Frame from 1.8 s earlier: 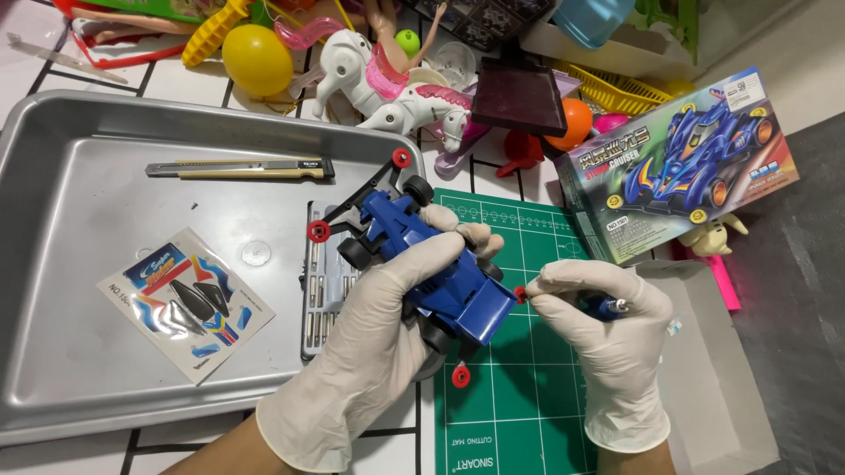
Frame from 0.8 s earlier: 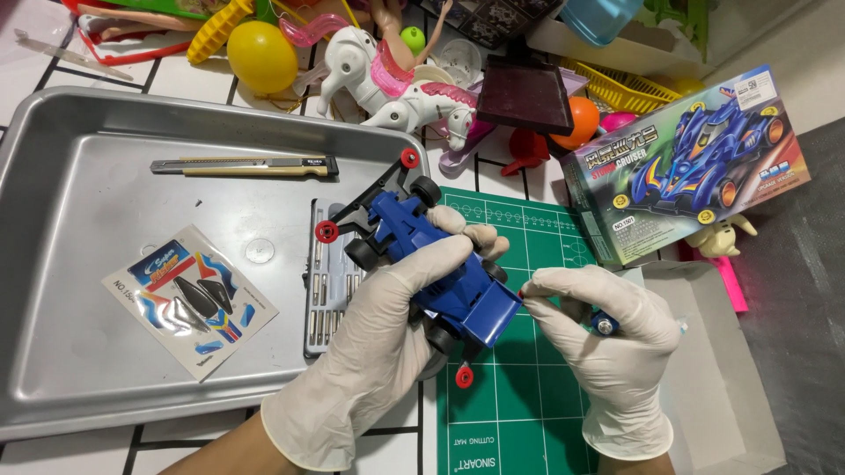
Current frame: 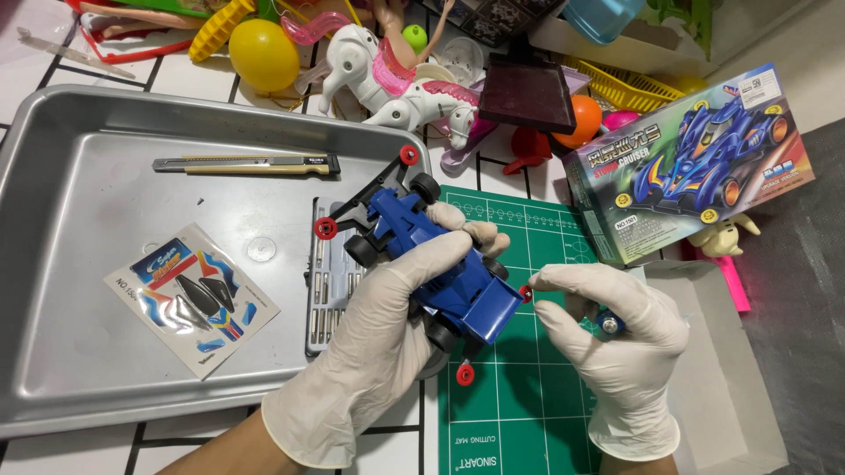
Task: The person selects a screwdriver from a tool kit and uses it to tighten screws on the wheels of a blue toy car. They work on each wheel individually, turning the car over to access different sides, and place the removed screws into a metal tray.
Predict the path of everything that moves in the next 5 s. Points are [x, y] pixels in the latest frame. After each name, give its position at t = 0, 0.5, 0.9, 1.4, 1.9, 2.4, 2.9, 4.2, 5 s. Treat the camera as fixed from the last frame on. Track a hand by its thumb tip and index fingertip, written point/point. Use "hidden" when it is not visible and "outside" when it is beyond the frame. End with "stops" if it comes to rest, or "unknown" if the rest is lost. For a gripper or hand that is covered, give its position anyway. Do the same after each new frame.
blue-handled screwdriver: [607, 321] [623, 299] [651, 270] [626, 267] [599, 276] [592, 277] [592, 278] [589, 286] [591, 290]
right hand: [537, 298]/[551, 274] [618, 324]/[613, 259] [646, 286]/[674, 214] [614, 285]/[679, 220] [589, 292]/[638, 230] [581, 293]/[628, 232] [577, 297]/[635, 235] [627, 292]/[622, 254] [591, 303]/[623, 262]

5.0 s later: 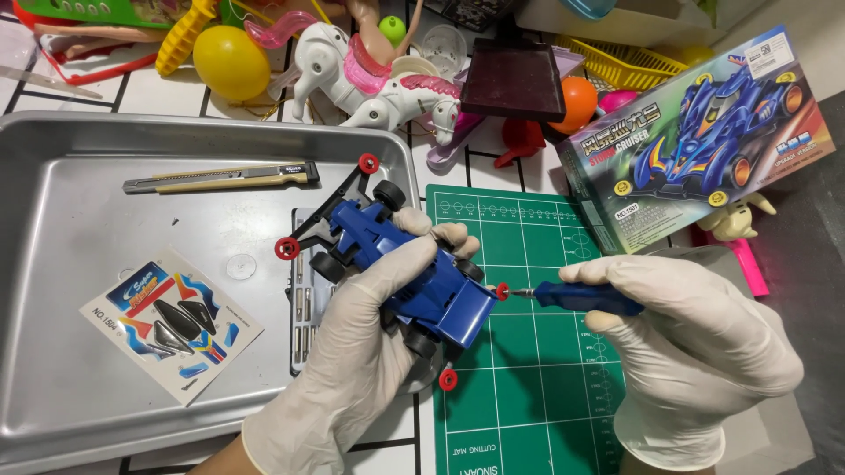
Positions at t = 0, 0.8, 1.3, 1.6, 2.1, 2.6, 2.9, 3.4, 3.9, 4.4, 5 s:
blue toy car: [404, 270] [404, 278] [399, 276] [402, 273] [404, 282] [400, 284] [399, 283] [401, 280] [397, 284] stops
blue-handled screwdriver: [581, 297] [585, 300] [594, 289] [597, 285] [604, 286] [575, 292] [566, 290] [571, 289] [560, 293] stops
tiny screw: [502, 290] [506, 305] [507, 304] [512, 310] [516, 318] [513, 321] [512, 320] [511, 318] [515, 320] [511, 319] [511, 315]
left hand: [426, 240]/[419, 221] [449, 259]/[431, 219] [439, 270]/[432, 217] [434, 253]/[443, 225] [439, 268]/[448, 240] [431, 257]/[441, 246] [429, 258]/[442, 248] [431, 261]/[438, 240] [427, 261]/[439, 247] [421, 260]/[435, 244] [420, 255]/[434, 243]
right hand: [582, 310]/[614, 264] [556, 316]/[563, 279] [558, 303]/[544, 289] [561, 308]/[547, 293] [559, 306]/[546, 292] [567, 288]/[535, 287] [558, 296]/[532, 284] [535, 325]/[521, 281] [545, 309]/[552, 298] [553, 304]/[557, 288] [573, 299]/[535, 285]

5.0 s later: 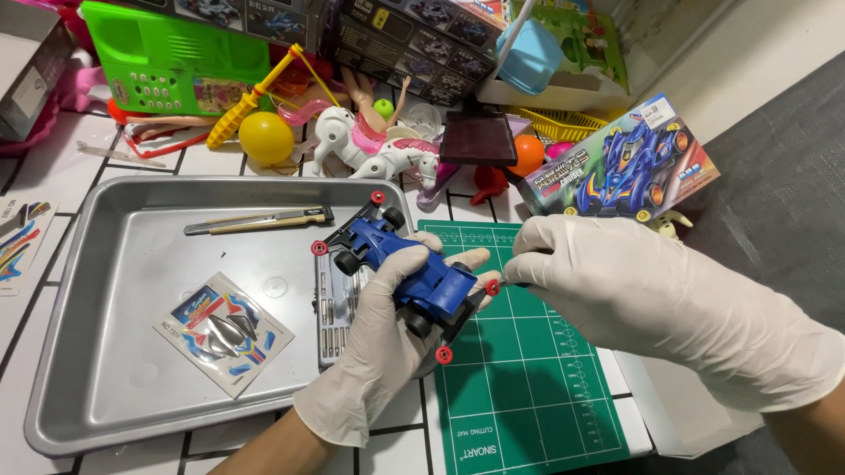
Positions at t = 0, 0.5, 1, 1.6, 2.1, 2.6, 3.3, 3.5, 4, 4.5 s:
blue-handled screwdriver: [526, 274] [535, 281] [536, 275] [526, 267] [525, 278] [528, 272] [545, 271] [547, 267] [539, 273] [549, 273]
right hand: [535, 276]/[509, 270] [521, 290]/[541, 287] [538, 280]/[509, 269] [541, 254]/[500, 268] [519, 273]/[540, 280] [529, 288]/[501, 268] [520, 284]/[510, 271] [515, 276]/[515, 265] [533, 285]/[516, 270] [517, 290]/[519, 274]

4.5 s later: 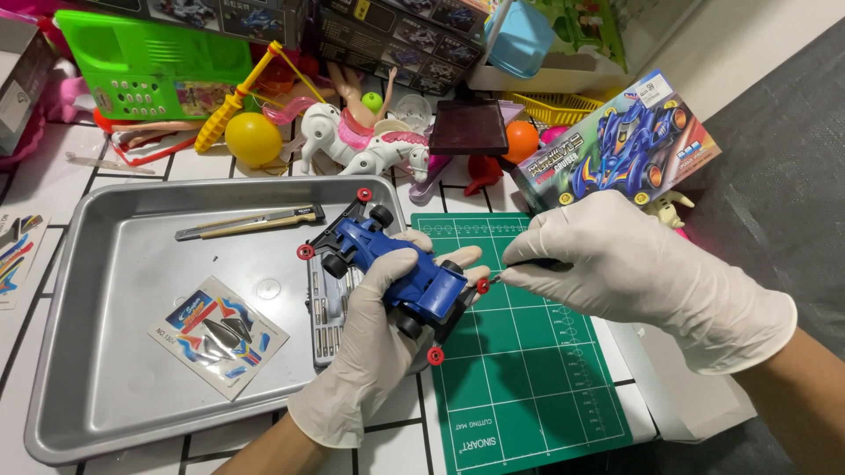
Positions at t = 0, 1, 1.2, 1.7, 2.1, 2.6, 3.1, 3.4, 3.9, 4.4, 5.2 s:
blue toy car: [395, 269] [396, 269] [395, 268] [415, 267] [469, 246] [470, 211] [460, 230] [451, 231] [451, 235] [450, 232] [452, 240]
blue-handled screwdriver: [539, 265] [541, 260] [543, 263] [567, 224] [588, 190] [618, 195] [585, 244] [588, 255] [585, 249] [577, 253] [574, 249]
tiny screw: [482, 285] [484, 286] [481, 283] hidden hidden hidden [530, 269] [524, 266] [526, 267] [525, 265] [526, 272]
left hand: [415, 252]/[424, 245] [417, 252]/[427, 245] [416, 251]/[423, 243] [424, 248]/[440, 241] [478, 215]/[490, 234] [483, 227]/[481, 221] [484, 213]/[492, 220] [483, 214]/[492, 223] [480, 215]/[489, 223] [477, 215]/[484, 225] [472, 218]/[478, 230]
right hand: [506, 283]/[508, 267] [505, 280]/[512, 263] [508, 280]/[512, 260] [569, 215]/[559, 212] [570, 199]/[572, 179] [602, 208]/[604, 186] [573, 243]/[580, 208] [563, 257]/[570, 225] [554, 248]/[562, 214] [552, 260]/[560, 228] [568, 256]/[576, 225]

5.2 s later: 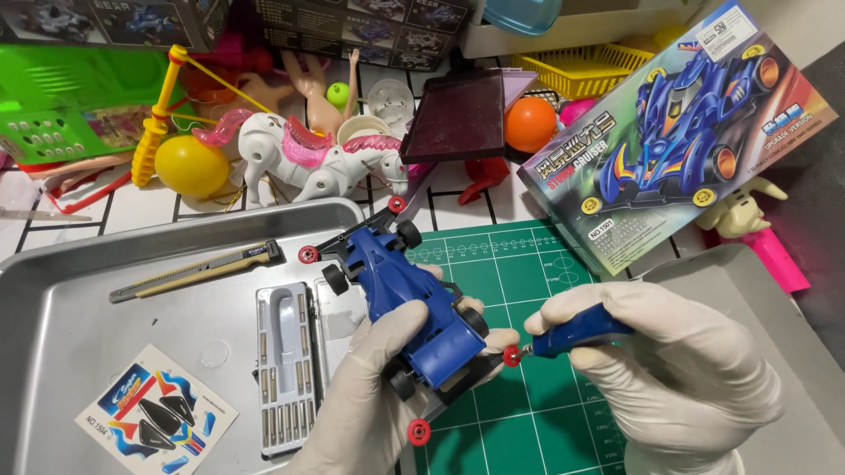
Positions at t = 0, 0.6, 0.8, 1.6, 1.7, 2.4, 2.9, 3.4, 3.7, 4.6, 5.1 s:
blue toy car: [408, 310] [400, 303] [404, 304] [413, 305] [417, 309] [399, 314] [393, 313] [395, 316] [403, 317] [131, 269] outside
blue-handled screwdriver: [581, 330] [577, 339] [574, 326] [583, 340] [581, 344] [550, 353] [555, 343] [573, 332] [567, 356] [526, 319] [326, 318]
tiny screw: [512, 355] [505, 344] [510, 347] [515, 358] [519, 363] [506, 366] [501, 363] [504, 368] [512, 374] hidden hidden
left hand: [429, 284]/[451, 284] [431, 275]/[449, 277] [432, 280]/[449, 281] [437, 299]/[448, 296] [438, 303]/[449, 297] [425, 311]/[429, 298] [422, 310]/[426, 297] [429, 316]/[431, 295] [436, 318]/[435, 303] [131, 254]/[205, 217] outside
right hand: [572, 339]/[584, 292] [544, 344]/[558, 301] [539, 343]/[552, 303] [563, 375]/[566, 334] [557, 373]/[561, 347] [549, 336]/[595, 369] [535, 351]/[554, 342] [532, 337]/[550, 332] [542, 332]/[612, 390] [517, 302]/[491, 280] [256, 308]/[250, 300]

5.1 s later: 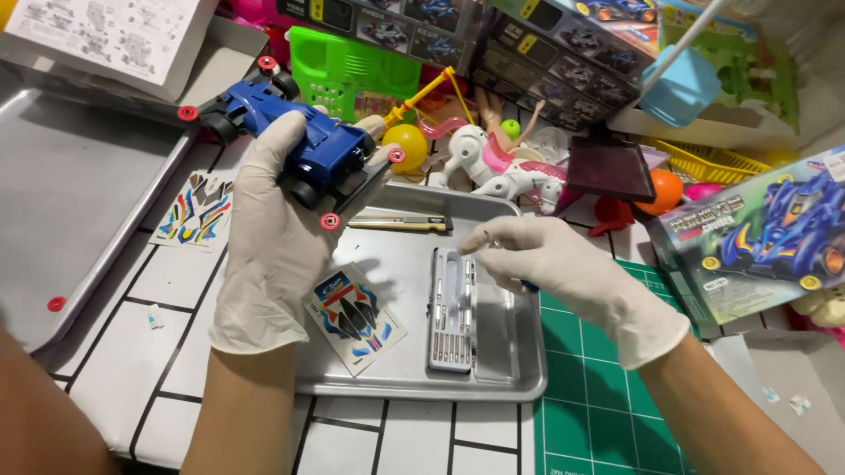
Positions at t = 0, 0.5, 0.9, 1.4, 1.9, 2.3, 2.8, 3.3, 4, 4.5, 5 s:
blue toy car: [291, 136] [238, 133] [252, 135] [486, 212] [560, 257] [550, 259] [542, 259] [539, 261] [544, 259] [520, 229] [523, 241]
blue-handled screwdriver: [523, 277] [364, 229] [393, 222] [709, 281] [724, 335] [682, 353] [660, 371] [659, 376] [690, 376] [706, 316] [727, 296]
tiny screw: hidden hidden hidden hidden hidden hidden hidden hidden [592, 356] [551, 313] [560, 324]
left hand: [300, 116]/[315, 117] [243, 118]/[292, 106] [261, 120]/[299, 117] [507, 201]/[523, 192] [573, 254]/[562, 225] [571, 266]/[546, 232] [564, 264]/[548, 243] [558, 269]/[551, 256] [563, 261]/[554, 237] [522, 222]/[533, 208] [531, 235]/[529, 220]
right hand: [478, 255]/[461, 251] [356, 245]/[347, 235] [381, 238]/[373, 234] [640, 275]/[633, 267] [664, 323]/[655, 315] [655, 320]/[631, 311] [667, 326]/[625, 312] [656, 327]/[619, 316] [648, 338]/[640, 311] [711, 331]/[670, 264] [713, 313]/[728, 255]

